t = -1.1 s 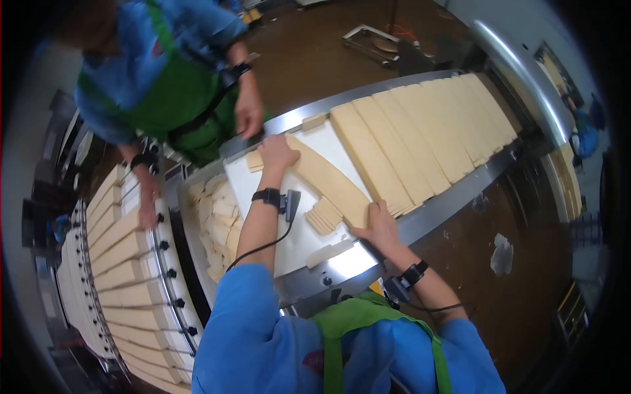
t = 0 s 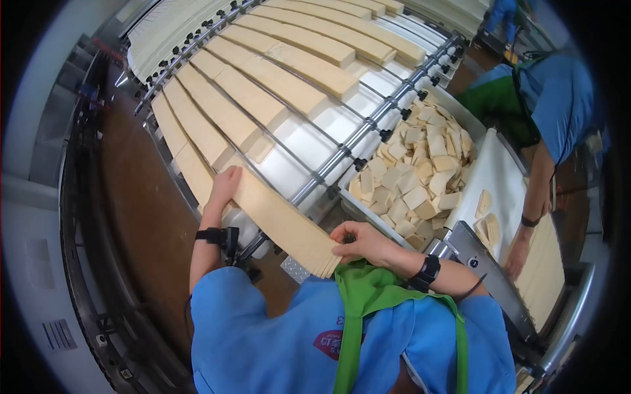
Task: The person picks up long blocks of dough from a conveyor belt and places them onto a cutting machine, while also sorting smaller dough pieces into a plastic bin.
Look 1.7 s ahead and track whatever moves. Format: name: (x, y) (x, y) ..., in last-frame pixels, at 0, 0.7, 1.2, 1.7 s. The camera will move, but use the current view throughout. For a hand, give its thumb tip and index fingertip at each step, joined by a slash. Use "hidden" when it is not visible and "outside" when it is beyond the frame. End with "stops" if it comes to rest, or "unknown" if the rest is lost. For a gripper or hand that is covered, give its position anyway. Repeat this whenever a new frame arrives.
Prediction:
long layered dough block: (283, 223) (262, 205) (252, 198) (251, 195)
small dough offcut: hidden hidden (294, 255) (311, 251)
left hand: (238, 168)/(239, 171) (229, 162)/(210, 157) (235, 190)/(219, 178) (294, 246)/(247, 219)
right hand: (334, 252)/(332, 240) (296, 239)/(297, 228) (296, 242)/(294, 225) (315, 242)/(295, 220)

